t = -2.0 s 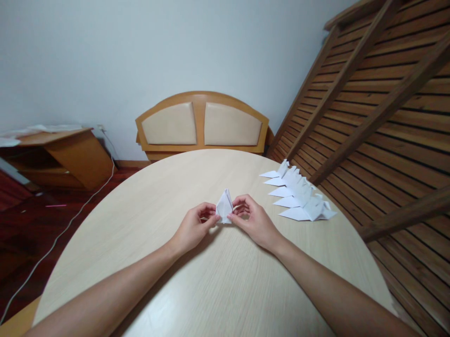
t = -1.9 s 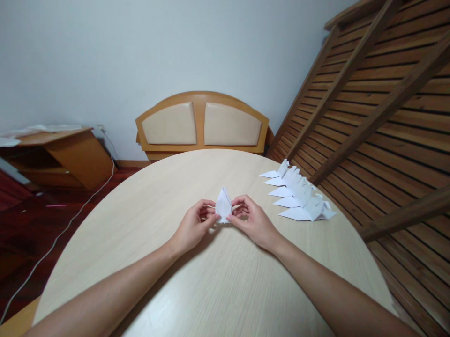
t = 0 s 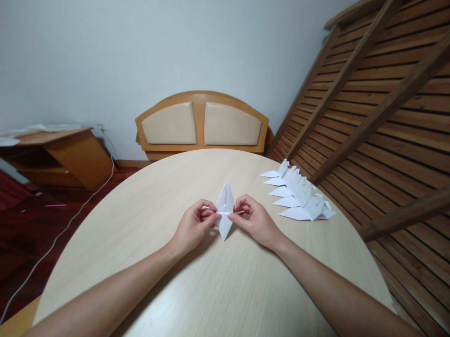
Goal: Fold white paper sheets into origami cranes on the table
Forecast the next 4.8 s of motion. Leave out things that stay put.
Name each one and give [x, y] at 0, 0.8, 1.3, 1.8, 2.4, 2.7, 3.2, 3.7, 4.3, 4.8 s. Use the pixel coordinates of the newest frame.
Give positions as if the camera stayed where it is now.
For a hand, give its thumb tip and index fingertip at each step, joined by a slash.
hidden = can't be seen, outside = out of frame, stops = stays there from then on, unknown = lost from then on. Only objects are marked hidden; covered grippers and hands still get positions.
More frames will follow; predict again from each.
white origami paper crane: [225, 212] [226, 213] [227, 218] [229, 224] [227, 210] [226, 208] [224, 215] [222, 209] [223, 211] [224, 212]
left hand: [222, 215]/[215, 211] [220, 218]/[212, 216] [214, 222]/[220, 217] [214, 223]/[223, 219] [211, 216]/[221, 209] [212, 216]/[225, 206] [212, 214]/[221, 210] [221, 212]/[223, 211] [224, 214]/[225, 215] [223, 214]/[224, 216]
right hand: [227, 215]/[235, 209] [226, 216]/[232, 208] [231, 222]/[238, 218] [234, 220]/[231, 219] [231, 218]/[228, 211] [233, 216]/[228, 212] [231, 212]/[224, 207] [226, 215]/[226, 208] [228, 211]/[227, 213] [225, 211]/[225, 214]

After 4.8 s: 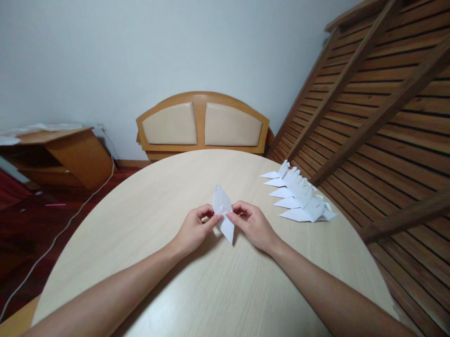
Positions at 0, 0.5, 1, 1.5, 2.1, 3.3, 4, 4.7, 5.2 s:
white origami paper crane: [224, 213] [226, 210] [226, 221] [226, 229] [227, 232] stops
left hand: [223, 215]/[224, 217] [220, 213]/[223, 206] [219, 218]/[223, 213] [216, 223]/[225, 218] [223, 221]/[225, 222] stops
right hand: [225, 213]/[225, 215] [228, 211]/[228, 211] [236, 204]/[234, 201] [232, 208]/[228, 205] [229, 212]/[226, 214] [226, 216]/[227, 216] [229, 213]/[229, 219] [228, 217]/[227, 218] [227, 221]/[223, 215]

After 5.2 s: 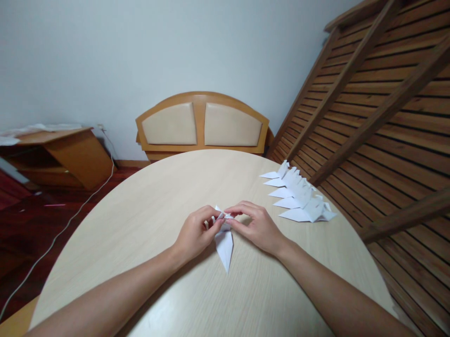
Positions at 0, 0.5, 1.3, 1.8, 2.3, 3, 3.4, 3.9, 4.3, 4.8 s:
white origami paper crane: [224, 234] [223, 234] [223, 234] [224, 235] [226, 234] [228, 234] [230, 234] [231, 233] [229, 235] [235, 235]

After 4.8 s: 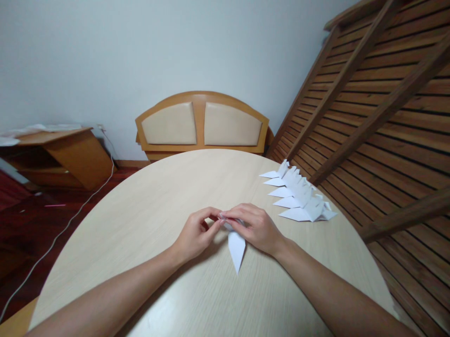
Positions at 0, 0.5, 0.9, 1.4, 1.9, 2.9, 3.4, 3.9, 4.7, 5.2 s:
white origami paper crane: [235, 235] [232, 235] [236, 236] [230, 236] [230, 236] [228, 236] [226, 237] [227, 238] [229, 235] [228, 234]
right hand: [227, 221]/[220, 217] [229, 221]/[218, 215] [228, 223]/[218, 217] [229, 225]/[220, 222] [227, 222]/[222, 221] [225, 219]/[227, 206] [224, 222]/[225, 209] [224, 221]/[224, 210] [224, 219]/[226, 206] [224, 218]/[227, 207]

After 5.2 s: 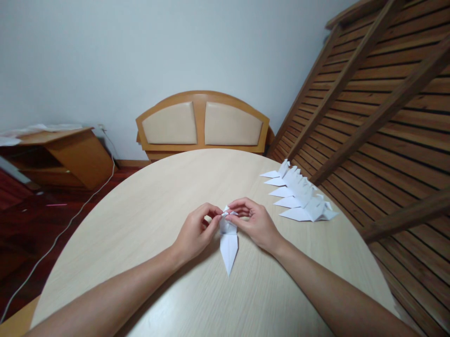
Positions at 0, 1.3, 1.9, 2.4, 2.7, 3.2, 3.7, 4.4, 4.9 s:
right hand: [225, 218]/[228, 207] [227, 215]/[225, 214] [226, 215]/[225, 215] [227, 218]/[220, 218] [225, 222]/[221, 219] [227, 220]/[217, 214] [226, 219]/[220, 217] [226, 217]/[230, 212] [223, 215]/[229, 208]

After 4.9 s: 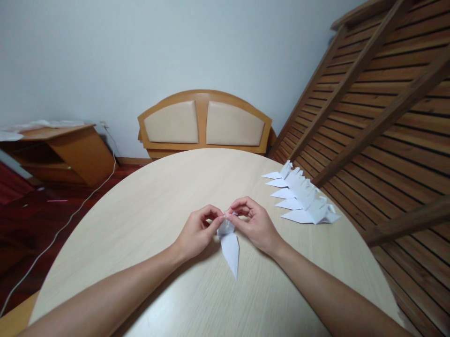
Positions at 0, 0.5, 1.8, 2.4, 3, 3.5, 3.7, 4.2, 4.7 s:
white origami paper crane: [228, 235] [228, 235] [330, 244] [331, 236] stops
left hand: [226, 216]/[225, 221] [222, 217]/[224, 222] [217, 222]/[216, 213] [218, 222]/[217, 215] [218, 235]/[220, 212] [219, 234]/[220, 211] unknown
right hand: [226, 216]/[231, 209] [226, 217]/[229, 204] [340, 225]/[338, 213] [338, 218]/[344, 207] [226, 231]/[231, 209] [228, 230]/[232, 209] [228, 230]/[232, 209] [229, 231]/[232, 211] [325, 195]/[340, 200]

